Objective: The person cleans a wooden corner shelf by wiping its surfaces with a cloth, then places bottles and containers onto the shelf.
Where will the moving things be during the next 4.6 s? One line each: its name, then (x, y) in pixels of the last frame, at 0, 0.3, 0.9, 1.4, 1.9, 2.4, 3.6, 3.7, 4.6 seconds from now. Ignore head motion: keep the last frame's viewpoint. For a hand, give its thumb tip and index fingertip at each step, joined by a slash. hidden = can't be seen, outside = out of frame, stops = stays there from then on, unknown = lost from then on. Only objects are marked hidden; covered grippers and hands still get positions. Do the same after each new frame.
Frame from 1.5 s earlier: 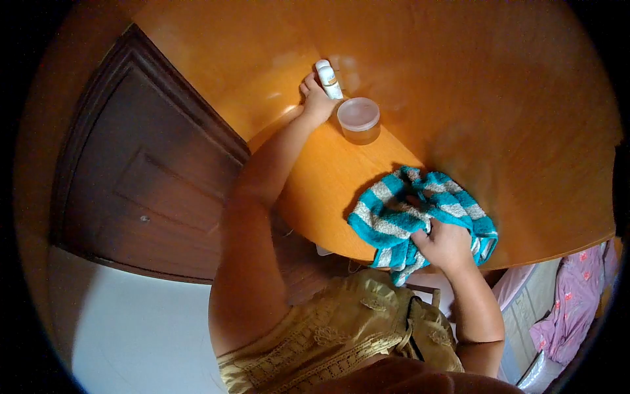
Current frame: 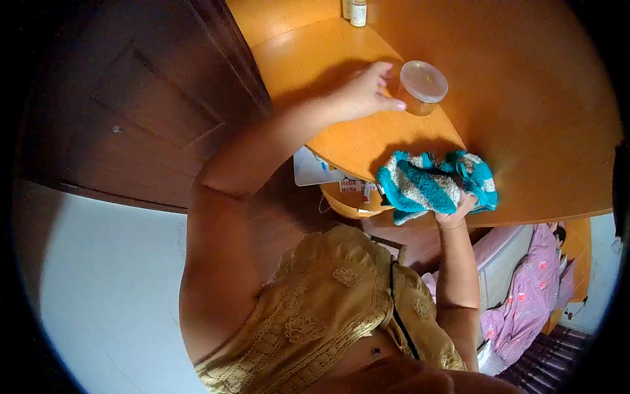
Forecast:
teal and white striped cloth: (433, 184) (434, 185) (431, 185) (469, 267) (467, 265) (445, 224) (330, 149) (332, 148) (344, 147)
round clear plastic container with lid: (421, 88) (421, 88) (421, 88) (435, 93) (444, 127) (440, 120) stops
small jar with pale blue lid: hidden hidden (315, 156) (315, 156) (315, 156) (315, 156) (316, 150) (285, 143) (371, 33)
left hand: (398, 107)/(389, 76) (342, 94)/(338, 99) (375, 93)/(368, 72) (434, 118)/(423, 51) (426, 123)/(419, 74) (215, 136)/(224, 139) (319, 153)/(311, 147) (295, 144)/(284, 140) (376, 47)/(367, 37)
right hand: (429, 187)/(441, 166) (431, 182)/(444, 160) (433, 184)/(445, 162) (504, 242)/(497, 234) (507, 263)/(499, 247) (452, 220)/(474, 198) (346, 158)/(348, 130) (350, 162)/(348, 129) (353, 166)/(348, 129)

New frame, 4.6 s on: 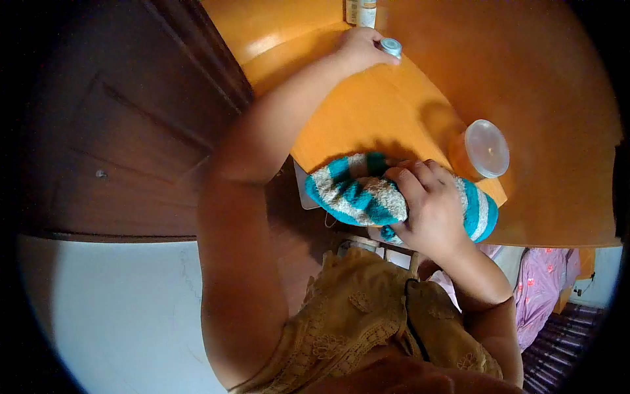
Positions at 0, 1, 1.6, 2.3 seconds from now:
teal and white striped cloth: (389, 195) (366, 195) (375, 196) (376, 194)
small jar with pale blue lid: (390, 48) (387, 75) stops
pale rectangular mat with cartoon print: (303, 189) (303, 189) (303, 189) (307, 176)
left hand: (396, 64)/(384, 52) (309, 162)/(308, 163) (349, 181)/(341, 169) (306, 187)/(290, 187)
right hand: (398, 214)/(394, 176) (377, 200)/(386, 170) (385, 192)/(390, 169) (391, 197)/(392, 167)

